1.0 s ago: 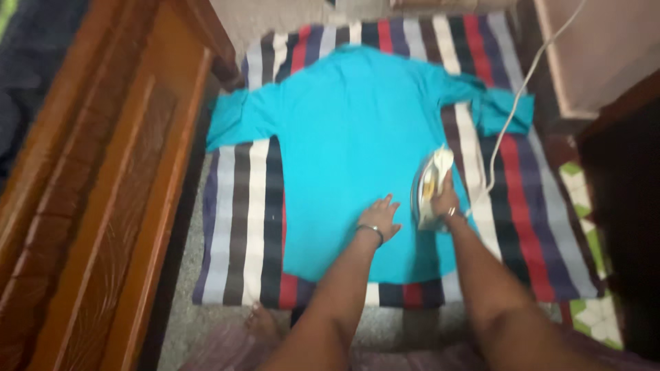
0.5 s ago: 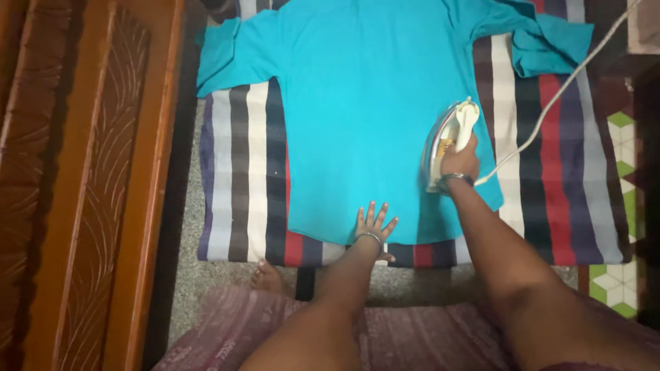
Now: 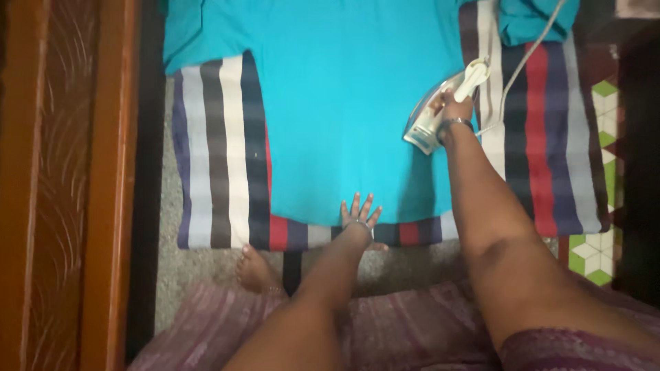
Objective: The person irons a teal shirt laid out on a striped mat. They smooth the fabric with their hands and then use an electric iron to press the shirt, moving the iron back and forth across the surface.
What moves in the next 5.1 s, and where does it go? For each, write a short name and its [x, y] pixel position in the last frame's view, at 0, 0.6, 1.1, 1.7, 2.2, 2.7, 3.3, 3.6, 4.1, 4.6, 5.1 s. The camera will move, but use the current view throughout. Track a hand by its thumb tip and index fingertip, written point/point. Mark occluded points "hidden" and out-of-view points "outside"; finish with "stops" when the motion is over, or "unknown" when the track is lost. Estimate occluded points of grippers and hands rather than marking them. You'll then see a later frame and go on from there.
white electric iron: [445, 106] [426, 141] [457, 136] [468, 132] [435, 147] [472, 133] [439, 139] [442, 169] [425, 162] [399, 147] [411, 213]
left hand: [386, 251]/[381, 207] [362, 254]/[377, 208] [369, 259]/[384, 212] [367, 248]/[376, 213] [365, 255]/[384, 206] [365, 252]/[386, 206] [371, 227]/[373, 210] [357, 247]/[376, 206] [359, 240]/[372, 221] [325, 197]/[331, 189] [318, 195]/[327, 186]
right hand: [448, 89]/[448, 93] [440, 117]/[426, 138] [470, 115]/[455, 125] [485, 108]/[469, 118] [450, 128]/[427, 135] [494, 111]/[463, 123] [460, 121]/[438, 133] [462, 153]/[448, 164] [433, 139]/[437, 152] [396, 151]/[402, 134] [412, 235]/[412, 214]

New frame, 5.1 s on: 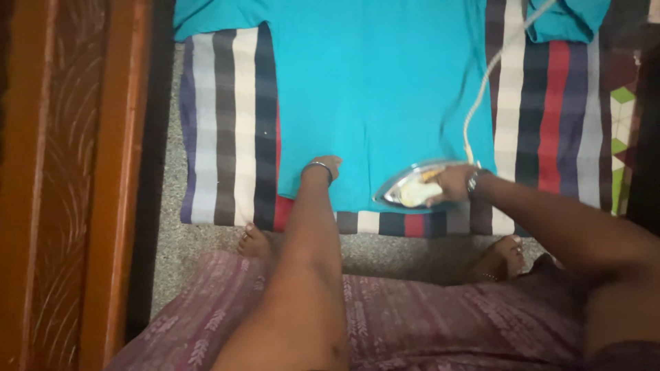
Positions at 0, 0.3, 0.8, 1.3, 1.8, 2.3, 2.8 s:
white electric iron: [427, 187] [428, 199] [387, 101] [396, 154] [404, 191] [426, 50] [371, 28]
left hand: [331, 169]/[339, 160] [312, 164]/[314, 156] [295, 168]/[285, 169] [294, 174]/[284, 177] [316, 133]/[301, 132] [298, 105]/[278, 97] [269, 26]/[243, 15]
right hand: [428, 207]/[427, 188] [431, 210]/[439, 191] [382, 108]/[394, 91] [398, 172]/[400, 155] [408, 196]/[409, 179] [421, 43]/[437, 46] [372, 15]/[378, 19]

